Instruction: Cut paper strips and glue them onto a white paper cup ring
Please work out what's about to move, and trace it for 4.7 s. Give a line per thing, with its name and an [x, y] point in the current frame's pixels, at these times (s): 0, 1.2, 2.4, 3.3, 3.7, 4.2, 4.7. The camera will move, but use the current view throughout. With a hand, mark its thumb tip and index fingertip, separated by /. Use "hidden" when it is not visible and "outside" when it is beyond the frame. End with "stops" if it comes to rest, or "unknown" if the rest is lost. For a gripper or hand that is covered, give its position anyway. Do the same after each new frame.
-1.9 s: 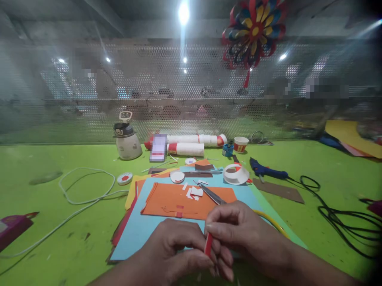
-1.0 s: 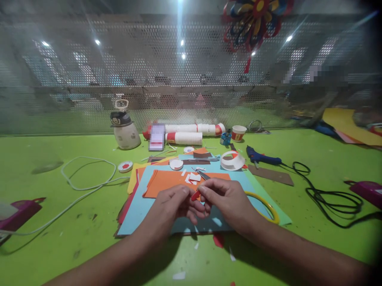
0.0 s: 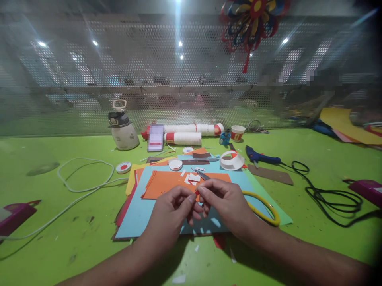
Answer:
small red paper strip: [198, 195] [176, 164] [180, 145] [180, 152] stops
red and yellow scissors: [205, 176] [230, 196] [212, 180] [216, 185] stops
left hand: [201, 195]/[198, 203] [175, 167]/[174, 177] [179, 148]/[179, 155] [180, 155]/[180, 161] stops
right hand: [196, 187]/[199, 196] [248, 210]/[231, 196] [218, 192]/[213, 198] [216, 197]/[215, 204] [216, 196]/[212, 199] [215, 195]/[211, 203] [213, 197]/[210, 203]

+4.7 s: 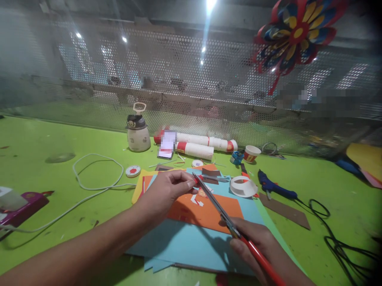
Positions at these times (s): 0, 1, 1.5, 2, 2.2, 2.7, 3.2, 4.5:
red and yellow scissors: [232, 227] [231, 227] [231, 227] [230, 227] [230, 228] [231, 230] [242, 207] [261, 233]
left hand: [198, 183]/[195, 187] [199, 181]/[199, 188] [200, 181]/[199, 189] [200, 182]/[200, 190] [200, 183]/[199, 190] [201, 184]/[201, 191] [201, 180]/[200, 188] [213, 232]/[205, 230]
right hand: [227, 238]/[219, 237] [230, 238]/[221, 242] [230, 239]/[216, 230] [230, 240]/[217, 232] [230, 241]/[216, 235] [225, 242]/[224, 248] [234, 213]/[232, 207] [207, 228]/[209, 233]

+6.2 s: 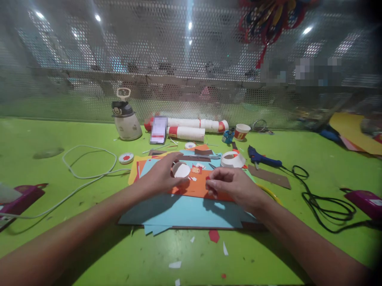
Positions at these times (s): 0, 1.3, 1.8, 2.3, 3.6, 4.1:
small red paper strip: hidden hidden [202, 184] hidden [196, 204] [193, 196]
round white paper cup base: [181, 171] [186, 204] [182, 197] [190, 207] [197, 205] [195, 194]
left hand: [187, 177]/[185, 155] [198, 217]/[189, 197] [196, 211]/[189, 186] [195, 205]/[197, 191] [199, 210]/[208, 192] [195, 198]/[199, 182]
right hand: [206, 183]/[210, 185] [201, 185]/[200, 181] [199, 187]/[203, 185] [197, 195]/[194, 190] [201, 191]/[192, 193] [258, 146]/[256, 144]

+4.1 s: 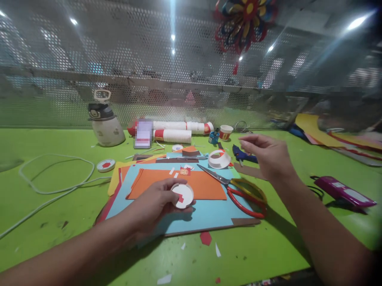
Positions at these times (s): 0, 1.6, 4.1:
small red paper strip: [181, 199] [176, 196] [174, 189]
blue hot glue gun: [243, 156] [246, 138] [321, 139]
left hand: [183, 200]/[187, 184] [188, 203]/[187, 185] [183, 197]/[179, 188]
right hand: [239, 143]/[238, 141] [242, 143]/[243, 140] [311, 144]/[307, 142]

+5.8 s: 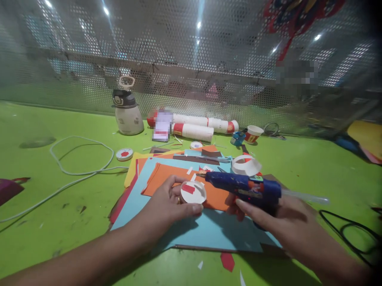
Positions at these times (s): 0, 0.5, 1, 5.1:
small red paper strip: [188, 189] [204, 209] [206, 215] [196, 191]
round white paper cup base: [193, 192] [208, 218] [209, 223] [198, 196]
blue hot glue gun: [248, 189] [240, 197] [227, 204] hidden
left hand: [206, 206]/[191, 186] [223, 248]/[204, 205] [229, 257]/[212, 211] [189, 187]/[199, 190]
right hand: [237, 204]/[236, 214] [227, 221]/[215, 215] [221, 215]/[218, 214] unknown

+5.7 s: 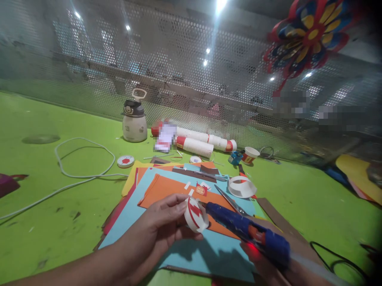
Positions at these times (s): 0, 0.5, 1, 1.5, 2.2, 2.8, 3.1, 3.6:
small red paper strip: [195, 210] [195, 209] [191, 204] [192, 207] [194, 212] [197, 217] [198, 219] [201, 227]
round white paper cup base: [196, 215] [195, 214] [191, 208] [192, 212] [193, 217] [196, 221] [197, 224] [201, 233]
blue hot glue gun: [251, 232] [257, 206] [235, 195] [234, 190] [217, 184] [223, 191] stops
left hand: [188, 204]/[199, 209] [187, 204]/[199, 205] [183, 199]/[194, 198] [186, 201]/[196, 202] [189, 205]/[196, 210] [190, 209]/[201, 210] [191, 212]/[202, 212] [198, 224]/[207, 222]
right hand: [250, 239]/[237, 208] [256, 219]/[250, 210] [243, 204]/[234, 195] [243, 199]/[233, 188] [221, 189]/[221, 182] [219, 215]/[215, 217] [217, 221]/[211, 223] [209, 231]/[206, 240]

